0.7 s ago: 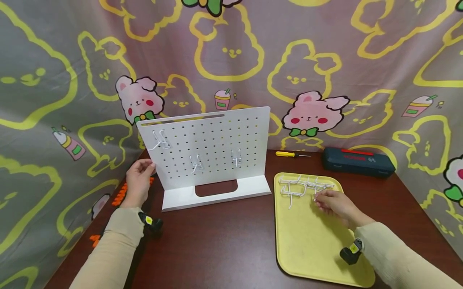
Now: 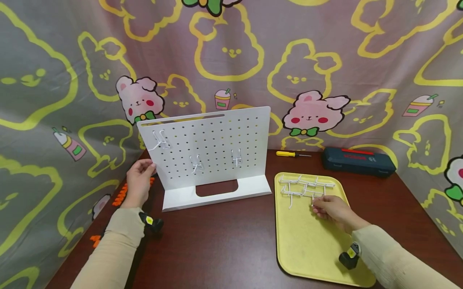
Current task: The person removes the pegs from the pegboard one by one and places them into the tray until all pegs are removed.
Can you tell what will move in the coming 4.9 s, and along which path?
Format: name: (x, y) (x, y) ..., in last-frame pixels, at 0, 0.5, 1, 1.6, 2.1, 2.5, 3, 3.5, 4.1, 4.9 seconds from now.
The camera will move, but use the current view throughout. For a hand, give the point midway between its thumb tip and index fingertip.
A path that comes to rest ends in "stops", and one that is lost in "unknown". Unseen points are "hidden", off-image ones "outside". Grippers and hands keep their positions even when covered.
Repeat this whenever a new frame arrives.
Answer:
right hand: (311, 204) (311, 206) (311, 206) (301, 197) (251, 171) (222, 159) (188, 154) (162, 150) (149, 149) (147, 151)

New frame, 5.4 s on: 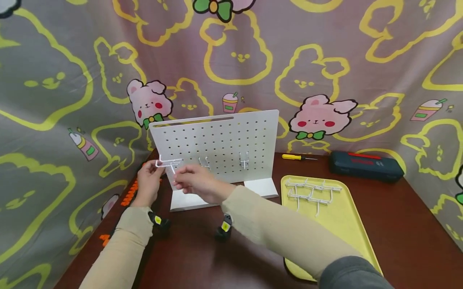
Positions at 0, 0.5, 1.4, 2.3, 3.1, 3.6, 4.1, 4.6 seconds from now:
white peg hook: (170, 164) (244, 161) (327, 174) (343, 200) (340, 201) stops
right hand: (173, 179) (247, 175) (325, 185) (337, 206) (340, 209) (333, 201) (284, 176) (252, 170)

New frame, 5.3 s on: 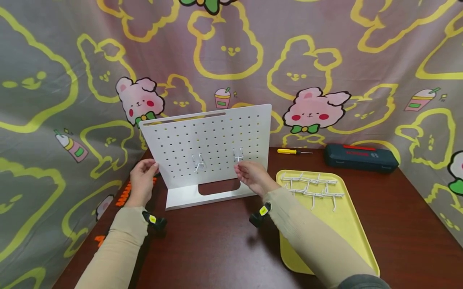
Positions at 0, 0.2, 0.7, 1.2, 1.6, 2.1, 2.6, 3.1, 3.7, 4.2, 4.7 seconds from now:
white peg hook: (238, 157) (238, 157) (238, 157) (260, 165) (282, 178) (294, 193) (295, 200) (295, 200) (296, 202) stops
right hand: (237, 164) (236, 163) (235, 165) (258, 179) (281, 192) (293, 209) (295, 214) (294, 214) (295, 216) (289, 213) (254, 185)

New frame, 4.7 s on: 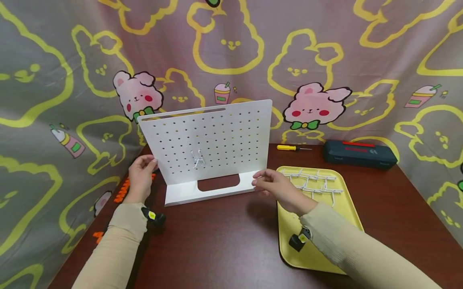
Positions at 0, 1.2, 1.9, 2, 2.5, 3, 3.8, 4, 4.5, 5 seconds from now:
white peg hook: (198, 160) (198, 160) (196, 161) (198, 163) (223, 163) (262, 162) (319, 179) (323, 186) (323, 198) (320, 203)
right hand: (254, 181) (192, 166) (192, 172) (194, 174) (223, 176) (263, 175) (318, 191) (324, 201) (326, 212) (324, 216)

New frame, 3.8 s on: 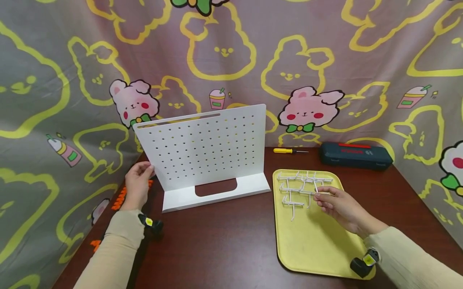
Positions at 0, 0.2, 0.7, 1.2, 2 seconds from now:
white peg hook: (315, 181) (319, 188) (320, 200) (317, 205) (318, 208)
right hand: (314, 193) (320, 202) (323, 214) (321, 218) (319, 219)

